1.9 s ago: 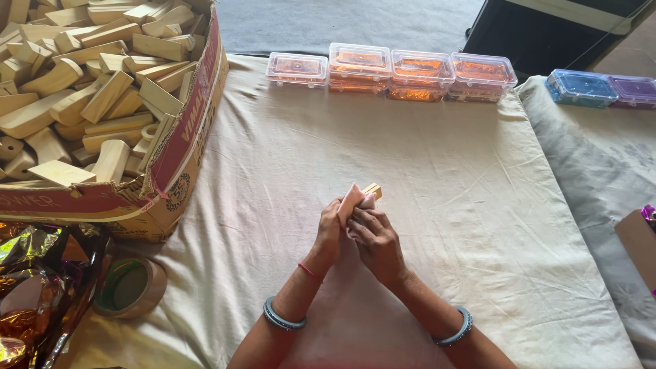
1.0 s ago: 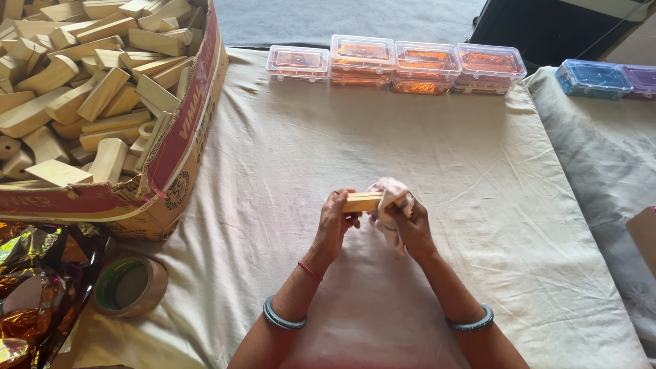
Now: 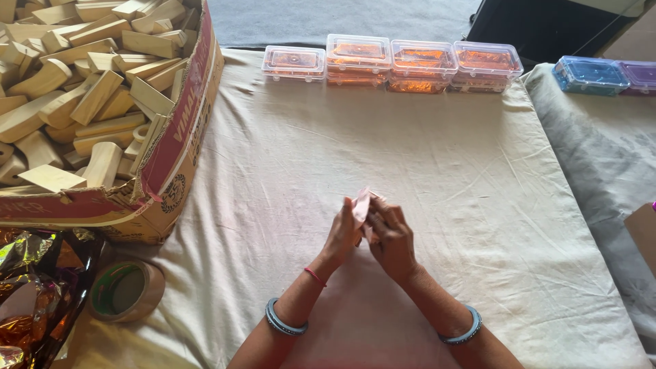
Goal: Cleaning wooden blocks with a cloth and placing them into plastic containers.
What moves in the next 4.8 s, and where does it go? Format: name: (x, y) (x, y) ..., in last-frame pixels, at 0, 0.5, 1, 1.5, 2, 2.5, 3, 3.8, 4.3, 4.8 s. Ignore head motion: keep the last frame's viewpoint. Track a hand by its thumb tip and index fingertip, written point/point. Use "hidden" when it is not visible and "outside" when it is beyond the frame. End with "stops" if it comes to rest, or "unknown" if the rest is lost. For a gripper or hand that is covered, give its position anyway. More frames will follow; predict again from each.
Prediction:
pale pink cloth: (363, 208) (389, 206) (355, 208) (372, 200) (342, 231) (378, 202) (340, 235) (365, 209) (351, 220) (370, 210)
short grooved wooden block: (356, 217) (369, 215) (348, 216) (360, 228) (344, 205) (365, 227) (337, 203) (352, 220) (356, 204) (353, 217)
left hand: (343, 198)/(373, 202) (374, 211)/(376, 220) (334, 195)/(363, 197) (358, 200)/(370, 209) (327, 192)/(346, 197) (363, 207)/(375, 217) (324, 189)/(340, 195) (344, 199)/(361, 212) (338, 195)/(359, 189) (355, 199)/(355, 182)
right hand: (363, 223)/(362, 212) (395, 202)/(382, 202) (350, 231)/(357, 201) (375, 214)/(375, 201) (348, 246)/(343, 225) (372, 215)/(379, 201) (350, 248)/(340, 239) (369, 223)/(368, 209) (352, 241)/(349, 220) (369, 216)/(370, 213)

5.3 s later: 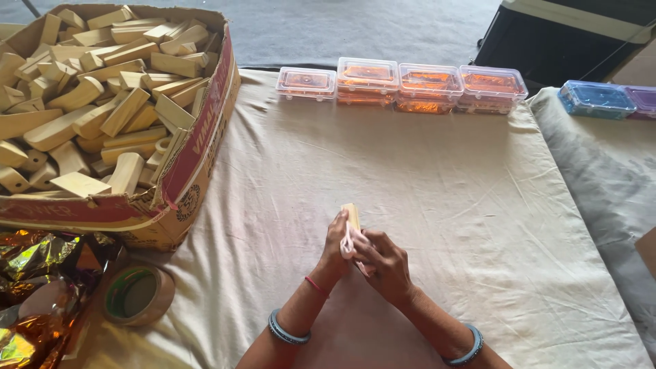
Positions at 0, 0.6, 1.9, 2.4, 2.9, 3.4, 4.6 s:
pale pink cloth: (350, 244) (423, 208) (437, 208) (444, 208) (441, 204) (431, 212) (355, 204)
short grooved wooden block: (351, 220) (379, 236) (462, 205) stops
curved wooden block: (99, 115) (99, 115) (99, 115) (99, 115) (53, 123) (239, 140) (348, 212)
left hand: (342, 211)/(356, 213) (388, 242)/(387, 231) (89, 216)/(83, 194) (95, 139)/(77, 116) (90, 136)/(80, 130) (222, 158)/(225, 161) (353, 225)/(339, 189)
right hand: (357, 258)/(353, 235) (419, 205)/(422, 216) (433, 210)/(442, 203) (439, 211)/(450, 203) (445, 211)/(451, 200) (437, 227)/(429, 208) (361, 210)/(361, 196)

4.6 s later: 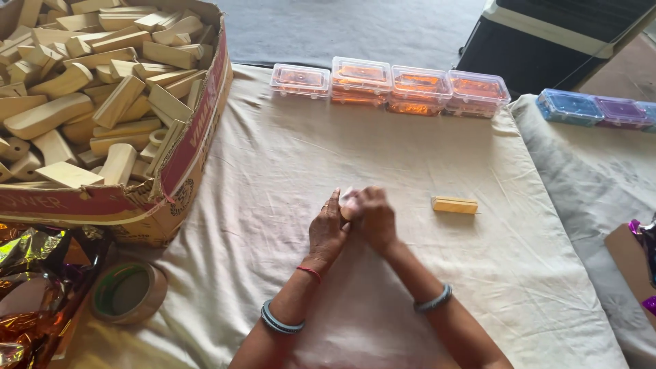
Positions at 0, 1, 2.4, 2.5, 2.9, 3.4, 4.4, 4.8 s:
pale pink cloth: (351, 203) (357, 212) (392, 208) (390, 202) (345, 224) (334, 233) (324, 231) (339, 224)
curved wooden block: (346, 210) (364, 195) (380, 227) (377, 224) (353, 202) (345, 209) (321, 205) (342, 223)
left hand: (349, 224)/(335, 188) (353, 217)/(346, 210) (372, 232)/(381, 219) (371, 228)/(381, 216) (324, 205)/(350, 200) (331, 206)/(347, 211) (309, 200)/(322, 193) (329, 205)/(344, 205)
right hand: (357, 209)/(356, 195) (360, 219)/(354, 203) (402, 193)/(393, 197) (398, 194)/(390, 192) (341, 230)/(337, 214) (335, 251)/(330, 226) (326, 252)/(323, 222) (352, 238)/(345, 211)

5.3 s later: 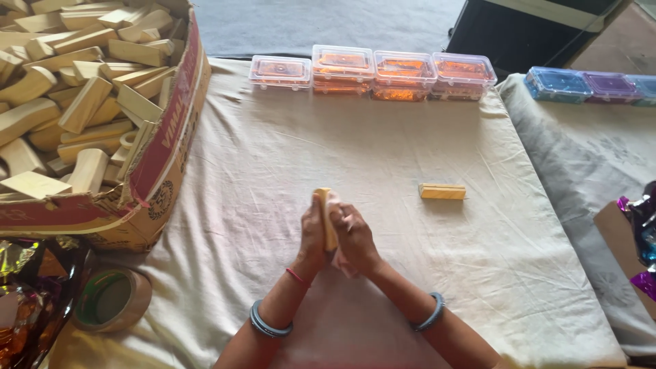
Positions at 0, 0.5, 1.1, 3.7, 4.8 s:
pale pink cloth: (337, 220) (347, 233) (445, 229) (443, 222) (441, 224)
curved wooden block: (326, 218) (338, 202) (422, 181) (401, 180) (401, 180)
left hand: (319, 199)/(341, 208) (342, 205)/(332, 193) (404, 191)/(412, 167) unknown
right hand: (335, 212)/(333, 209) (350, 238)/(344, 226) (442, 211)/(449, 205) (440, 215)/(448, 202) (436, 216)/(444, 203)

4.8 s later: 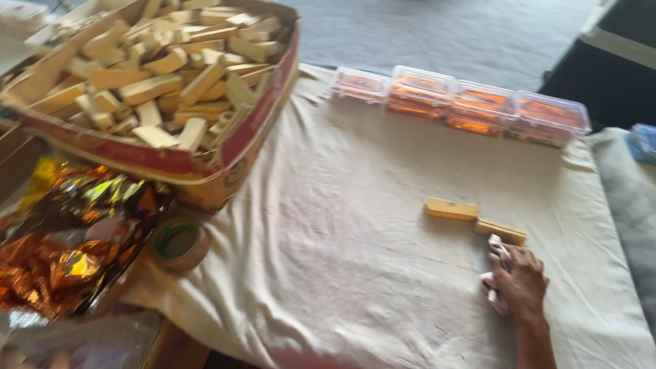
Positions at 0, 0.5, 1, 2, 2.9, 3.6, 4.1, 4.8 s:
pale pink cloth: (495, 269) (498, 272) (502, 274) (498, 230) (456, 219) (409, 187) (417, 207) (428, 200)
empty clear plastic container: hidden hidden (134, 245) (407, 203) (394, 192) (390, 205) stops
right hand: (492, 258)/(505, 246) (493, 259)/(508, 246) (486, 293)/(502, 252) (500, 235)/(510, 212) (466, 223)/(463, 200) (385, 193)/(394, 175) (407, 217)/(401, 198) (413, 213)/(416, 190)

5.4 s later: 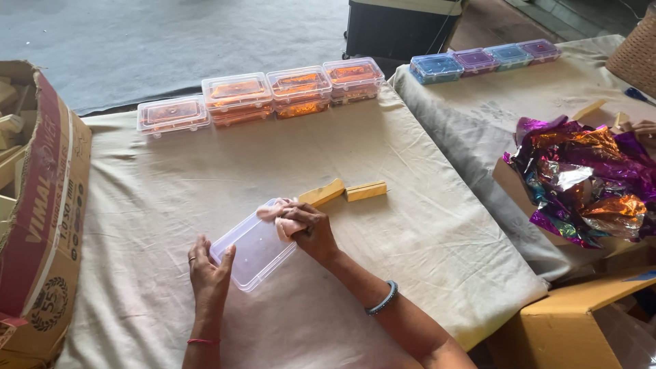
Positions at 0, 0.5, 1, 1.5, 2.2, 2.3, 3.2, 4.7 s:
pale pink cloth: (282, 217) (294, 206) (308, 199) (278, 217) (255, 258) (269, 242) (283, 212) (268, 236)
empty clear plastic container: (254, 246) (255, 250) (267, 237) (268, 248) (281, 226) (279, 234) (234, 248) (235, 226)
left hand: (234, 246)/(203, 233) (235, 255)/(209, 240) (270, 260)/(217, 230) (280, 261)/(229, 227) (277, 266)/(266, 243) (278, 264)/(258, 236) (201, 249)/(207, 243) (208, 251)/(216, 235)
right hand: (285, 224)/(278, 215) (297, 212)/(292, 197) (307, 221)/(314, 194) (271, 236)/(272, 219) (254, 282)/(253, 267) (265, 262)/(268, 242) (289, 225)/(283, 210) (273, 246)/(265, 227)

